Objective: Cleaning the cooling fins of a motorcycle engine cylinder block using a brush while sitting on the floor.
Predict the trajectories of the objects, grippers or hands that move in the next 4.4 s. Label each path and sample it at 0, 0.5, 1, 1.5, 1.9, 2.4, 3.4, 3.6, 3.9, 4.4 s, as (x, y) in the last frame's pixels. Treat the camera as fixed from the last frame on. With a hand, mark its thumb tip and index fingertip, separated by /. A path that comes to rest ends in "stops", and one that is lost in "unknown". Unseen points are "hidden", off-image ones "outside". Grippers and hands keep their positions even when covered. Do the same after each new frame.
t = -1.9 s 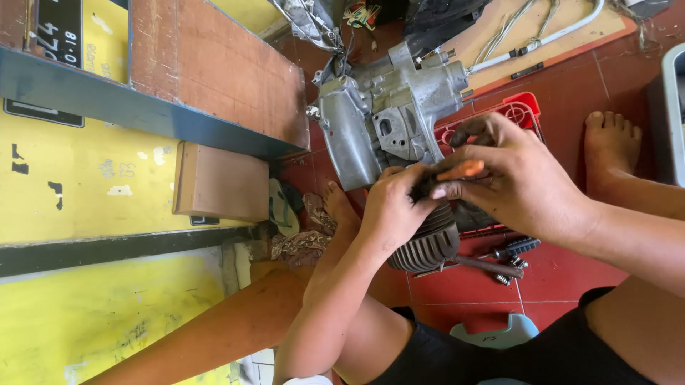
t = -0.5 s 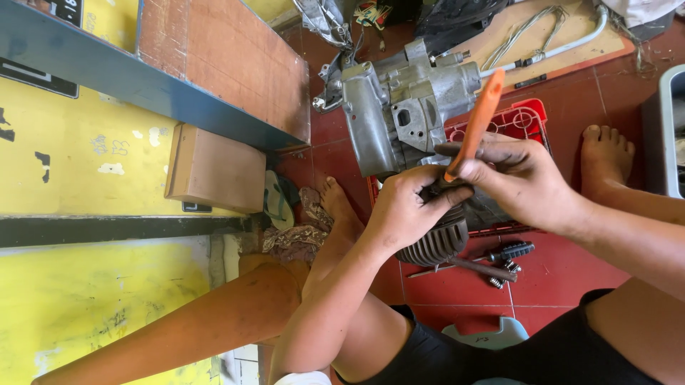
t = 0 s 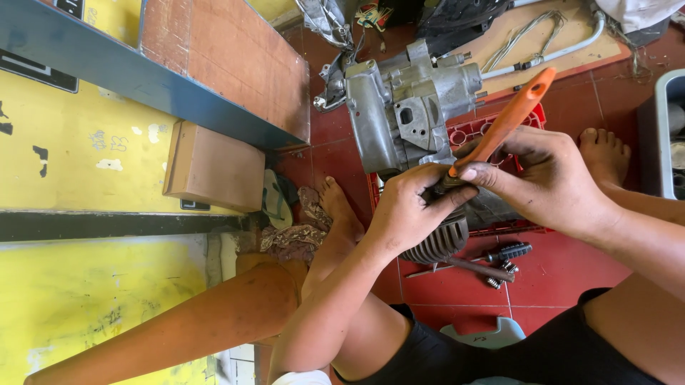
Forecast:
orange-handled paintbrush: (488, 141) (498, 154) (515, 165) (505, 161) (512, 161) (517, 161) (473, 107) (454, 131) (463, 111) (459, 110)
left hand: (469, 196)/(464, 174) (466, 197)/(459, 180) (460, 195)/(454, 173) (460, 191)/(452, 173) (467, 192)/(461, 172) (472, 196)/(463, 173) (419, 150)/(400, 118) (414, 147)/(401, 122) (417, 144)/(405, 124) (420, 147)/(407, 132)
right hand: (470, 177)/(465, 166) (471, 185)/(469, 167) (475, 188)/(479, 169) (471, 192)/(467, 172) (481, 193)/(477, 170) (505, 188)/(504, 173) (457, 116)/(455, 98) (442, 126)/(445, 116) (445, 139)/(444, 132) (440, 104)/(442, 91)

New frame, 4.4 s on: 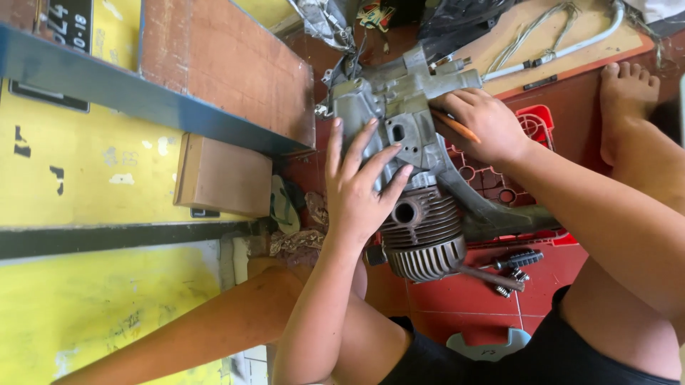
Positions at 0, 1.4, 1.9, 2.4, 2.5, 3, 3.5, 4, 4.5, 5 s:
orange-handled paintbrush: (452, 124) (458, 186) (470, 135) (480, 116) (460, 131) (494, 90) (470, 142) (458, 169) (504, 87) (474, 116)
right hand: (433, 119)/(435, 106) (465, 228)/(470, 219) (451, 152)/(461, 141) (443, 121)/(451, 112) (440, 135)/(442, 120) (458, 112)/(446, 106) (435, 159)/(443, 150) (428, 184)/(437, 176) (465, 92)/(468, 88) (446, 140)/(447, 142)

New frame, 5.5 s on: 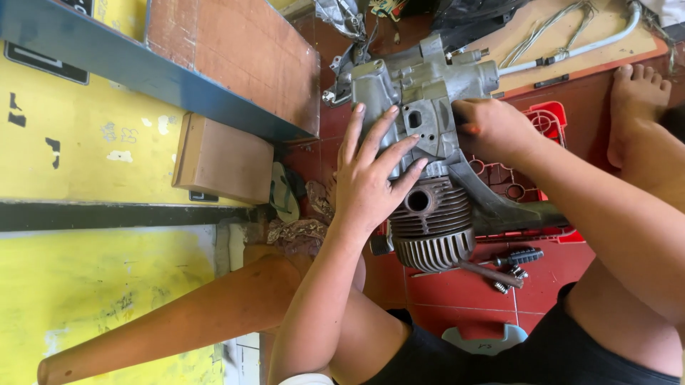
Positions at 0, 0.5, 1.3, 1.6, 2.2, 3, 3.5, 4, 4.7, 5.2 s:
orange-handled paintbrush: (467, 127) (512, 96) (482, 116) (512, 76) (505, 76) (527, 79) (508, 114) (493, 178) (528, 255) (516, 254)
motorcycle engine with finned cylinder: (422, 152) (425, 153) (411, 150) (412, 148) (420, 147) (422, 156) (424, 157) (429, 163) (427, 158) (433, 144)
left hand: (426, 161)/(417, 143) (422, 156)/(420, 136) (414, 156)/(412, 137) (411, 156)/(409, 137) (417, 159)/(415, 136) (424, 161)/(423, 142) (423, 163)/(424, 143) (423, 163)/(429, 147) (400, 249)/(375, 228) (414, 254)/(392, 229)
right hand: (455, 132)/(462, 121) (470, 95)/(474, 104) (446, 137)/(458, 128) (482, 74)/(492, 73) (487, 74)/(508, 79) (512, 82)/(530, 75) (495, 112)/(506, 102) (475, 178)/(483, 169) (519, 258)/(521, 238) (509, 250)/(511, 233)

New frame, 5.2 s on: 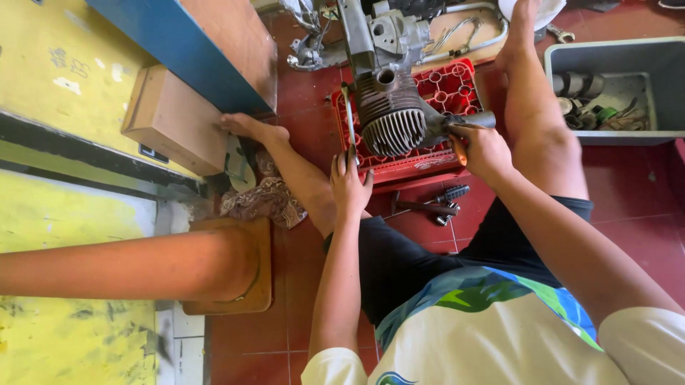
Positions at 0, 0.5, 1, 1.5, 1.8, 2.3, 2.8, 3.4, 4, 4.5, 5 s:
orange-handled paintbrush: (457, 148) (466, 154) (498, 157) (479, 159) (489, 148) (504, 153) (478, 154) (496, 118) (486, 92) (466, 100) (439, 98)
motorcycle engine with finned cylinder: (387, 62) (388, 74) (384, 86) (383, 83) (385, 86) stops
left hand: (374, 173)/(354, 147) (368, 168)/(357, 160) (352, 151)/(349, 152) (352, 145)/(353, 148) (351, 148)/(352, 149) (348, 149)/(351, 151) (343, 150)/(351, 152) (345, 152)/(354, 157) (343, 155)/(353, 163) (340, 152)/(352, 167) (338, 156)/(348, 152)
right hand: (452, 144)/(452, 132) (453, 144)/(453, 141) (483, 145)/(488, 131) (458, 151)/(455, 143) (478, 140)/(476, 128) (485, 142)/(484, 142) (462, 148)/(467, 135) (480, 125)/(491, 129) (469, 104)/(479, 113) (448, 120)/(450, 115) (425, 109)/(429, 106)

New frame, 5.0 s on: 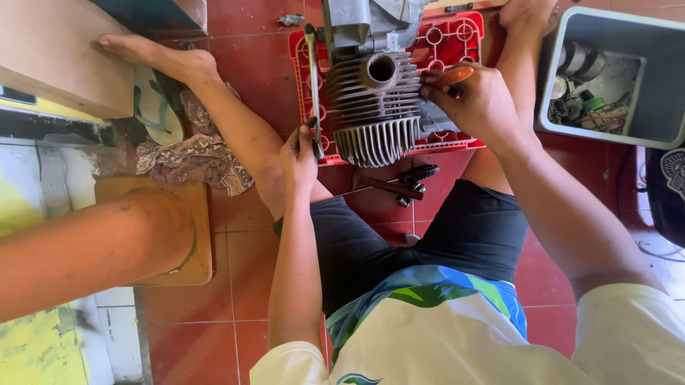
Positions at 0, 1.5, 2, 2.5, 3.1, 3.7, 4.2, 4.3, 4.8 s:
orange-handled paintbrush: (445, 80) (463, 126) (441, 122) (456, 128) (462, 157) (508, 158) (469, 164) (512, 151) (469, 165)
left hand: (304, 128)/(316, 122) (303, 128)/(320, 130) (304, 124)/(320, 141) (303, 123)/(319, 144) (306, 125)/(323, 137) (307, 124)/(323, 130) stops
right hand: (425, 92)/(430, 89) (455, 134)/(449, 128) (423, 128)/(421, 121) (426, 121)/(430, 111) (445, 150)/(446, 157) (493, 149)/(494, 157) (451, 155)/(452, 153) (490, 142)/(495, 157) (449, 158)/(452, 157)

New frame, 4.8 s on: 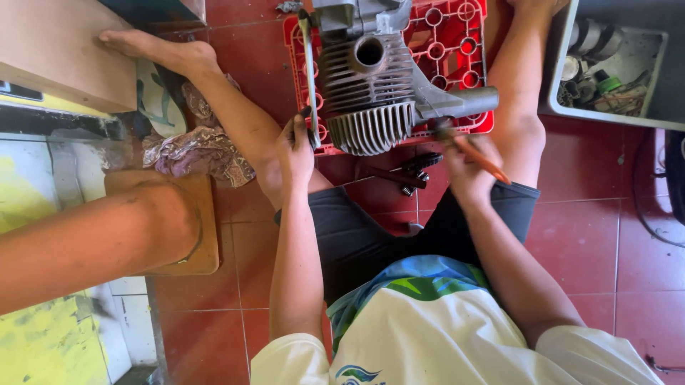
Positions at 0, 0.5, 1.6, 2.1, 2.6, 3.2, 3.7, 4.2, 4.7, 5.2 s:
orange-handled paintbrush: (471, 153) (444, 154) (433, 162) (490, 141) (506, 139) (478, 151) (483, 114) (495, 106) (511, 78) (500, 86)
motorcycle engine with finned cylinder: (366, 34) (368, 36) (376, 38) (375, 36) (372, 37) (379, 33) (382, 31) (377, 32) stops
left hand: (300, 117)/(317, 116) (300, 119)/(316, 116) (306, 120)/(323, 132) (302, 118)/(320, 132) (300, 118)/(315, 114) stops
right hand: (451, 146)/(453, 145) (425, 143)/(434, 142) (402, 153)/(409, 153) (471, 128)/(479, 132) (488, 121)/(496, 130) (444, 132)/(460, 137) (428, 120)/(443, 114) (435, 121)/(444, 110) (456, 74)/(472, 82) (457, 75)/(470, 76)

